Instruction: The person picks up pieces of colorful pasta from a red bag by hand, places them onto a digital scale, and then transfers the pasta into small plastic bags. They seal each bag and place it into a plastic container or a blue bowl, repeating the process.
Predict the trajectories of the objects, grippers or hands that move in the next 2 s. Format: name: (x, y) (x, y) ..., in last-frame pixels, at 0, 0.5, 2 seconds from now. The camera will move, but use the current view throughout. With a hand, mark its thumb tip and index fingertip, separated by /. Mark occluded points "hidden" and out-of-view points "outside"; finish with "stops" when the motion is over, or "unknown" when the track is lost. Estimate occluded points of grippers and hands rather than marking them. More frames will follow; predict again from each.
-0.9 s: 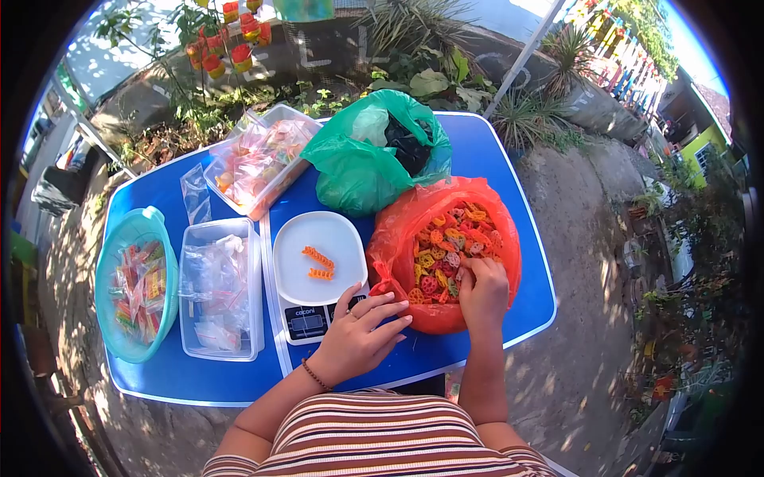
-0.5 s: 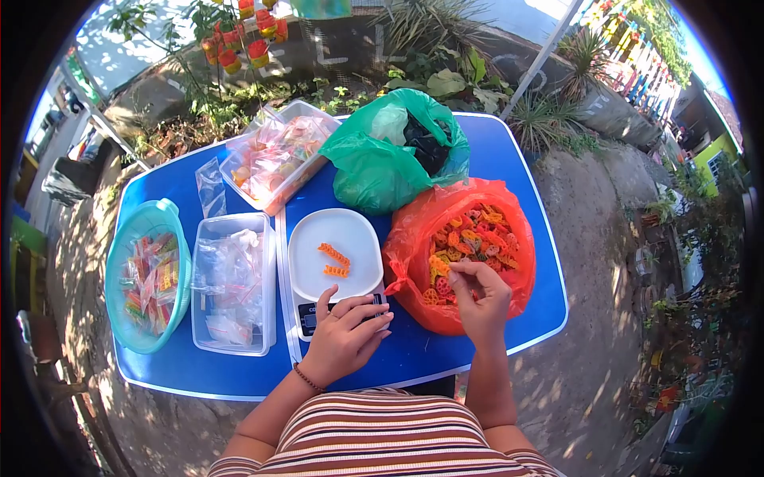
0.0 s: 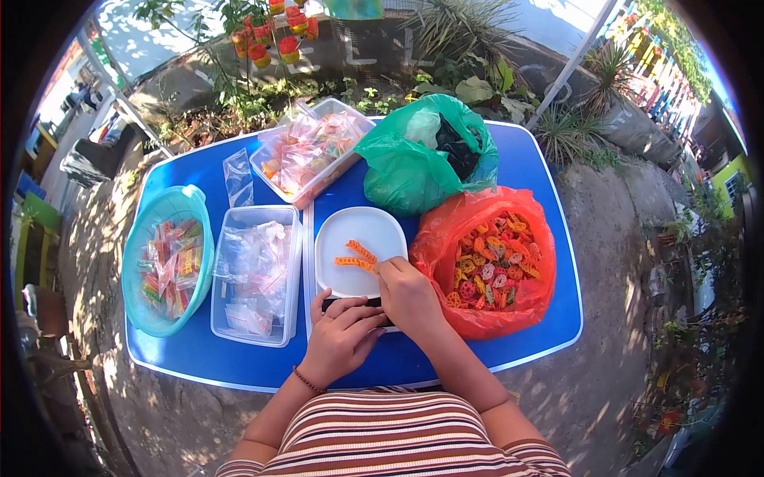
left hand: (378, 333)/(383, 321) (410, 340)/(419, 326) (438, 342)/(448, 323)
right hand: (384, 280)/(380, 271) (449, 294)/(451, 280) (503, 263)/(507, 256)

